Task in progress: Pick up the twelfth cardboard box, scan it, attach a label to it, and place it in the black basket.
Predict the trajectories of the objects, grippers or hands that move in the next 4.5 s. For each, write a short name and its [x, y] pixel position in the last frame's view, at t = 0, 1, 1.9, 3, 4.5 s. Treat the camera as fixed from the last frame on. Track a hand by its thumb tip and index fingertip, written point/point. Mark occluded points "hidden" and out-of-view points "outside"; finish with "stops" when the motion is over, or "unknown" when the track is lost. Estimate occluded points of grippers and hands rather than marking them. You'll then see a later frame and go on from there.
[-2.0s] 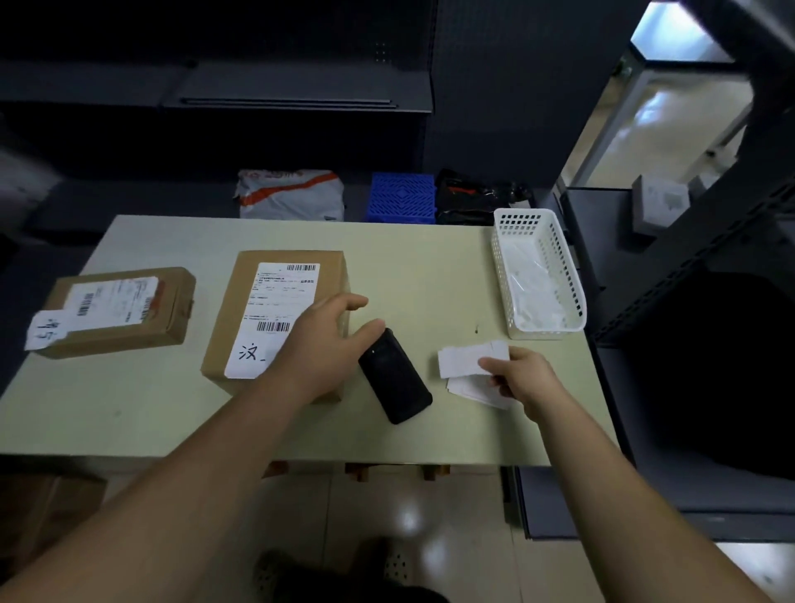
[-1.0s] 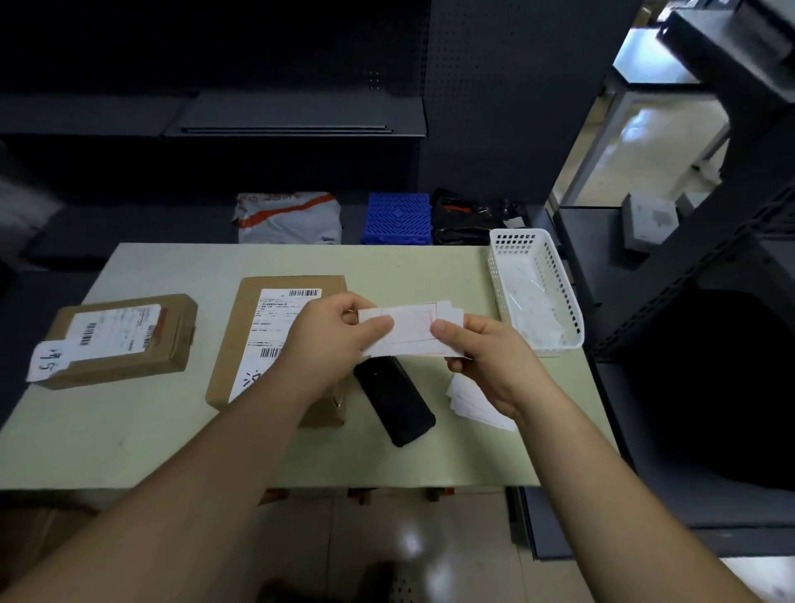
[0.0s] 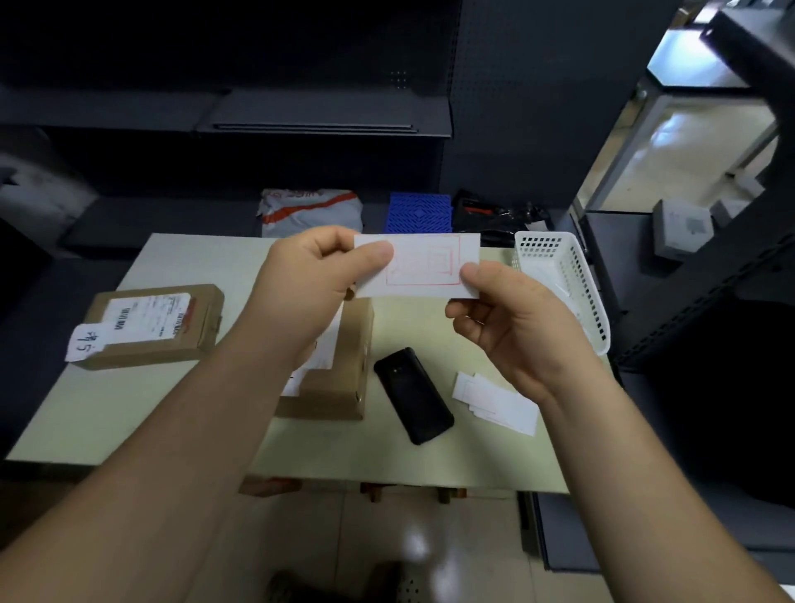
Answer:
white label with red outline: [417, 265] [427, 219] [468, 210] [460, 198] [464, 197]
left hand: [388, 244]/[380, 270] [388, 221]/[383, 230] [469, 244]/[459, 220] [431, 223]/[438, 203] [466, 199]/[476, 163]
right hand: [459, 274]/[451, 272] [474, 207]/[458, 211] [472, 212]/[460, 220] [480, 202]/[452, 208] [484, 218]/[481, 210]

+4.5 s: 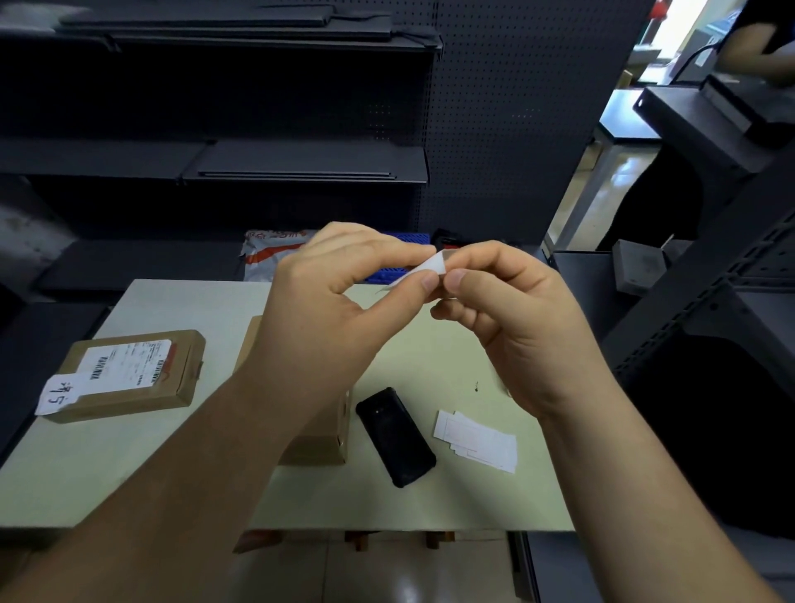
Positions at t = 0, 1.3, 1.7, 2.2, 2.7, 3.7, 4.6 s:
white label with red outline: [425, 267] [399, 231] [312, 236] [448, 288] [444, 309] [297, 332] [298, 416]
translucent label backing paper: hidden hidden [333, 261] [499, 309] [535, 345] [516, 350] [516, 350]
left hand: [427, 269]/[434, 239] [359, 276]/[369, 272] [328, 254]/[338, 268] [418, 270]/[431, 275] [427, 299]/[440, 296] [266, 330]/[266, 337] [267, 409]/[259, 418]
right hand: [444, 284]/[438, 280] [375, 284]/[367, 292] [358, 267]/[346, 265] [504, 326]/[517, 328] [547, 346]/[543, 351] [324, 327]/[308, 327] [325, 403]/[332, 416]

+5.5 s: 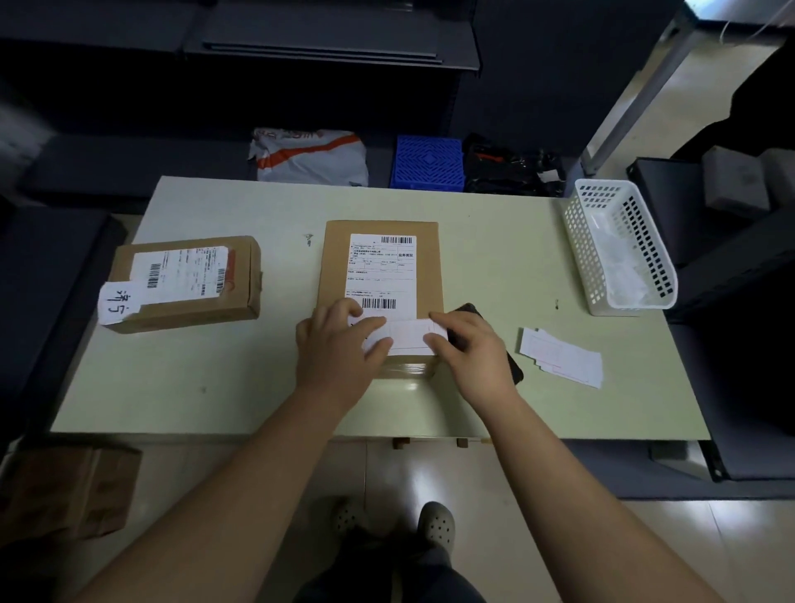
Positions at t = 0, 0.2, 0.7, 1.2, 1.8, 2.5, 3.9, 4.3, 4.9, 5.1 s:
large cardboard box: [381, 292] [381, 292] [373, 294] [30, 354] outside outside outside outside outside outside
white label with red outline: [410, 337] [410, 337] [404, 330] [110, 428] outside outside outside outside outside outside
left hand: [384, 336]/[379, 320] [362, 335]/[357, 321] [347, 348]/[323, 302] [62, 480]/outside outside outside outside outside outside outside
right hand: [429, 337]/[430, 317] [448, 329]/[443, 320] [407, 357]/[408, 306] [191, 420]/[164, 314] outside outside outside outside outside outside

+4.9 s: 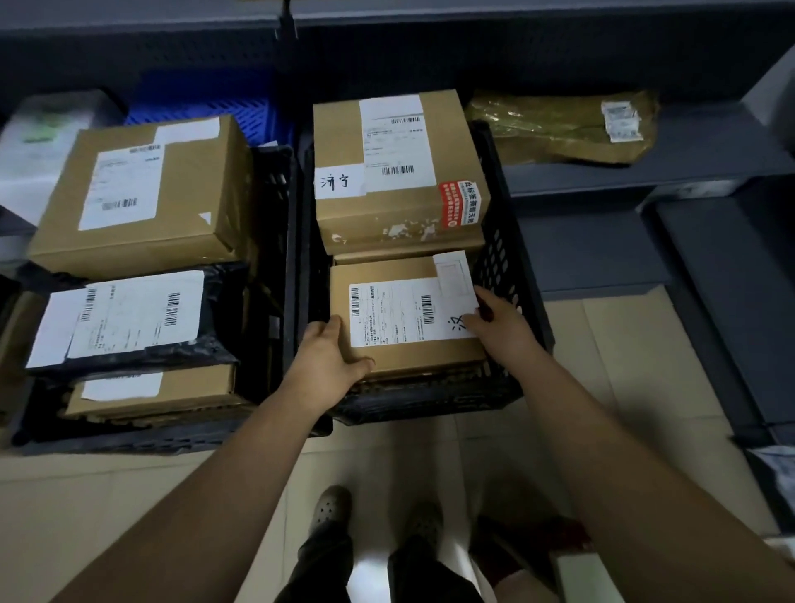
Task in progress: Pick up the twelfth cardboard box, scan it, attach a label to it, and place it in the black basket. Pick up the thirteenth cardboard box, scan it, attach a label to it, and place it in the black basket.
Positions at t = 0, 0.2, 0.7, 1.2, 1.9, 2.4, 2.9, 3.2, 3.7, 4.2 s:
large cardboard box: [404, 315] [404, 315] [408, 344] hidden hidden hidden hidden hidden hidden hidden
white label with red outline: [456, 283] [453, 282] [478, 321] hidden hidden hidden hidden hidden hidden hidden
left hand: [373, 360]/[333, 313] [380, 344]/[353, 310] [648, 541]/[660, 487] outside outside outside outside outside outside outside
right hand: [461, 315]/[465, 284] [469, 317]/[485, 288] outside outside outside outside outside outside unknown

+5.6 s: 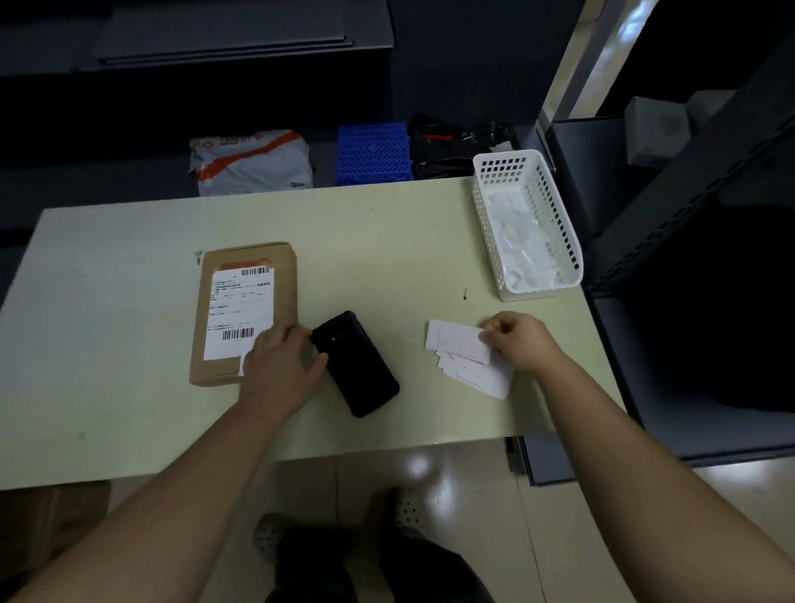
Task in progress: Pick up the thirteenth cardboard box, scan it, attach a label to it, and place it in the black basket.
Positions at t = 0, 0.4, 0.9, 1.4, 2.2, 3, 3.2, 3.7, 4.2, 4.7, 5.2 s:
white label with red outline: [460, 341] [371, 273] [287, 199] [353, 196] [324, 162] [339, 142] [320, 27] [380, 63] [427, 197] [380, 238] [321, 271]
translucent label backing paper: hidden hidden hidden hidden hidden hidden hidden hidden [460, 221] [512, 244] [480, 264]
left hand: [323, 354]/[310, 333] [337, 253]/[314, 222] [236, 182]/[162, 114] [355, 233]/[352, 183] [302, 170]/[321, 157] [331, 134]/[342, 114] [319, 124]/[319, 108] [335, 121]/[347, 136] [397, 176]/[410, 189] [357, 222]/[366, 221] [299, 262]/[305, 267]
right hand: [485, 336]/[486, 340] [407, 269]/[411, 265] [346, 215]/[345, 191] [377, 211]/[376, 204] [356, 197]/[322, 200] [356, 159]/[341, 168] [357, 154]/[345, 167] [383, 153]/[376, 170] [483, 225]/[489, 226] [525, 250]/[520, 239] [388, 266]/[387, 260]

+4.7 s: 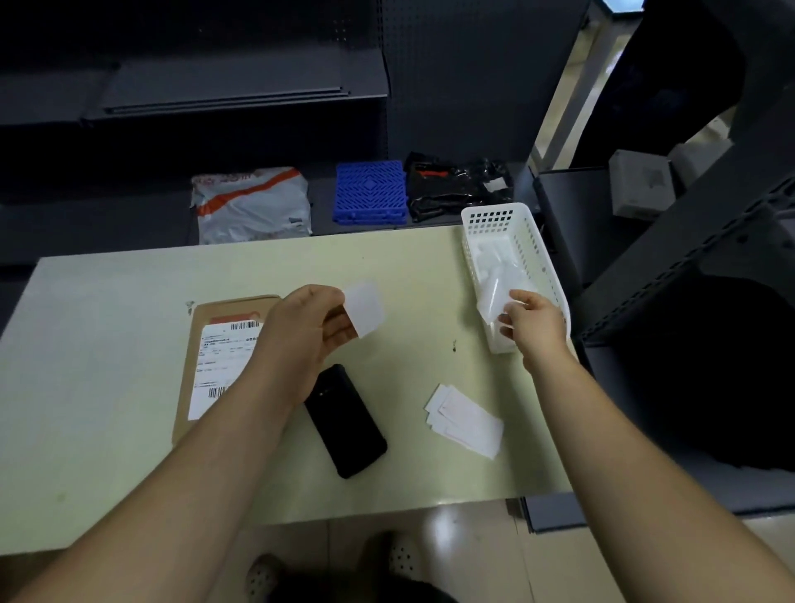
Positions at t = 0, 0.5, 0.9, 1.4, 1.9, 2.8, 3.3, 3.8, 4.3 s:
white label with red outline: [363, 308] [303, 340] [239, 365] [204, 402] [215, 423] stops
translucent label backing paper: [501, 295] [469, 315] [443, 332] stops
left hand: [339, 295]/[348, 295] [283, 332]/[288, 338] [210, 357]/[218, 352] [163, 406]/[162, 413] [181, 424]/[177, 423] [182, 426]/[169, 437] [193, 431]/[192, 415] [172, 429]/[179, 409] [190, 442]/[185, 411]
right hand: [512, 308]/[507, 296] [372, 331]/[372, 325] [265, 365]/[253, 362] [236, 390]/[231, 404] [250, 407]/[252, 419] [249, 407]/[259, 410] [231, 427]/[241, 410] [275, 417]/[276, 402] [248, 431]/[255, 402]

